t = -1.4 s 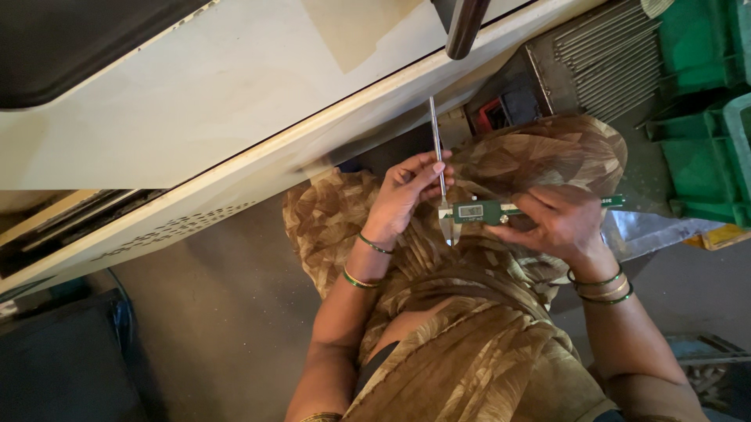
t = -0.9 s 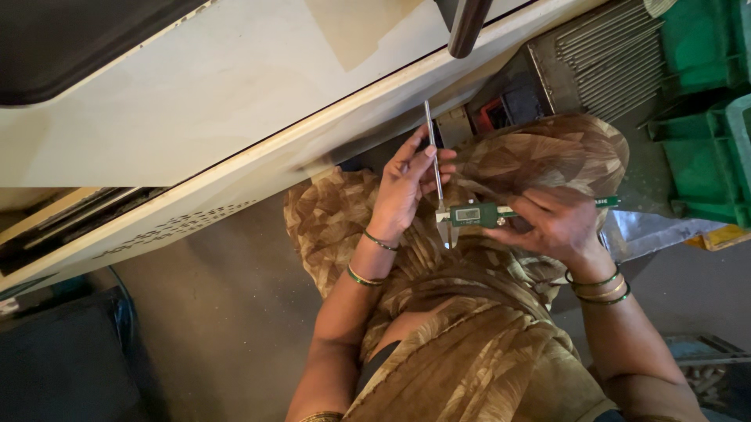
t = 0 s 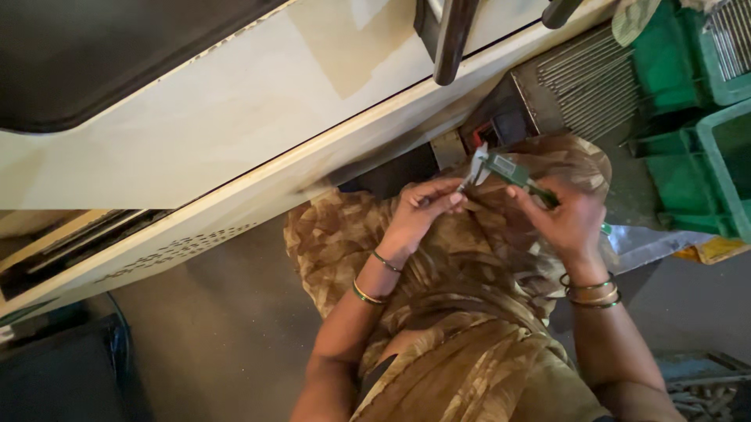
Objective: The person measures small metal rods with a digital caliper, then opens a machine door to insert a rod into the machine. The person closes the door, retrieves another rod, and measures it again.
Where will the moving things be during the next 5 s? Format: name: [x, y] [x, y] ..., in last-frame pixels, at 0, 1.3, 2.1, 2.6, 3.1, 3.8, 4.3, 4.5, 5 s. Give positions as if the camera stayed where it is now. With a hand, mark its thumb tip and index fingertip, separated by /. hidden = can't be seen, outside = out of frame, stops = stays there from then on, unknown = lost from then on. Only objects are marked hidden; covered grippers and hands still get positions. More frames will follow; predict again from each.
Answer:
green digital caliper: [516, 176] [506, 182] [504, 188] [506, 190] [506, 187] [505, 188] [542, 163] [530, 173] [527, 178]
thin metal rod: [460, 191] [458, 198] [454, 203] [459, 209] [456, 207] [455, 208] [438, 201] stops
left hand: [456, 197]/[462, 183] [452, 204]/[455, 192] [450, 207]/[453, 196] [455, 213]/[458, 202] [451, 212]/[454, 200] [451, 212]/[457, 202] [438, 198]/[441, 176] [426, 181]/[429, 165] [427, 184]/[435, 170]
right hand: [513, 189]/[539, 185] [520, 200]/[528, 182] [516, 204]/[530, 185] [505, 212]/[531, 192] [517, 206]/[527, 185] [518, 205]/[530, 188] [543, 191]/[564, 166] [535, 196]/[552, 173] [526, 202]/[547, 177]

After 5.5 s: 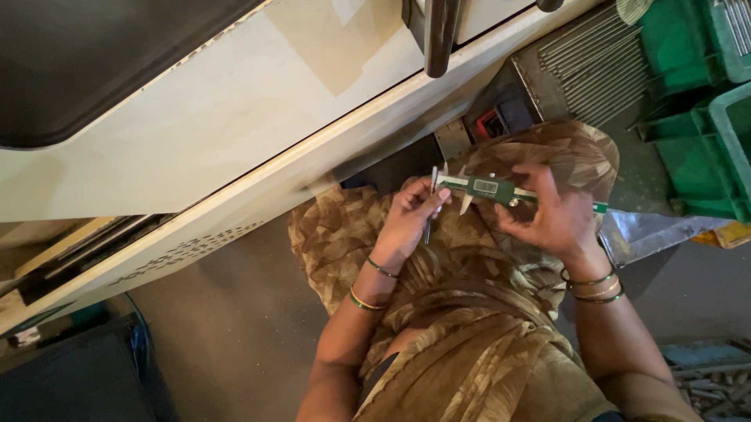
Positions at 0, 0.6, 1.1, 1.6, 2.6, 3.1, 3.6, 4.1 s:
green digital caliper: [505, 192] [499, 188] [493, 184] [491, 173] [483, 154] [466, 152] [455, 154] [462, 159]
thin metal rod: [431, 205] [400, 198] [385, 194] [383, 192] [390, 202] [383, 196] [365, 195] [368, 194]
left hand: [445, 193]/[447, 190] [410, 181]/[415, 184] [387, 175]/[392, 172] [354, 168]/[380, 158] [347, 181]/[364, 165] [317, 172]/[349, 167] [296, 176]/[327, 169] [293, 172]/[328, 162]
right hand: [496, 205]/[522, 164] [505, 203]/[539, 194] [515, 202]/[555, 198] [521, 197]/[563, 191] [492, 184]/[533, 175] [477, 181]/[517, 166] [473, 183]/[511, 167] [481, 189]/[518, 166]

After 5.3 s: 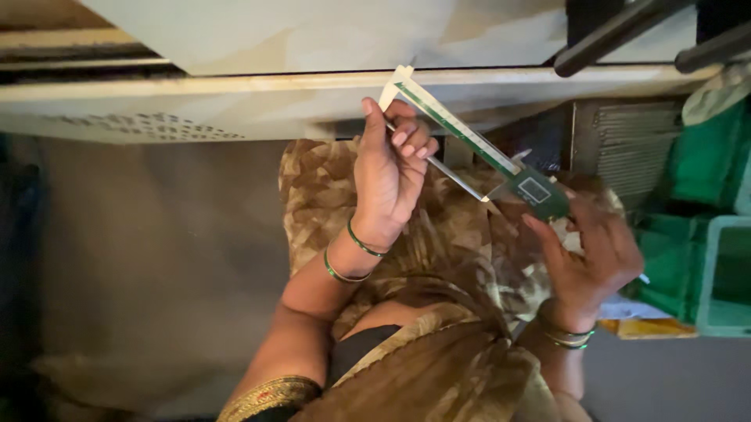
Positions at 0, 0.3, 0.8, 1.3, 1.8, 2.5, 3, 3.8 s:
green digital caliper: [518, 177] [513, 178] [510, 186] [511, 185] [514, 188] [510, 190] [509, 191] [522, 198]
thin metal rod: [435, 162] [436, 164] [434, 170] [435, 171] [440, 177] [443, 178] [445, 180] [443, 190]
left hand: [363, 102]/[404, 115] [364, 105]/[400, 118] [367, 113]/[399, 125] [371, 115]/[400, 127] [376, 122]/[404, 131] [380, 123]/[408, 132] [379, 124]/[408, 134] [389, 129]/[425, 142]
right hand: [526, 215]/[570, 198] [555, 226]/[573, 199] [563, 242]/[573, 211] [557, 236]/[577, 212] [562, 234]/[579, 216] [563, 237]/[574, 217] [567, 238]/[574, 217] [532, 235]/[569, 207]

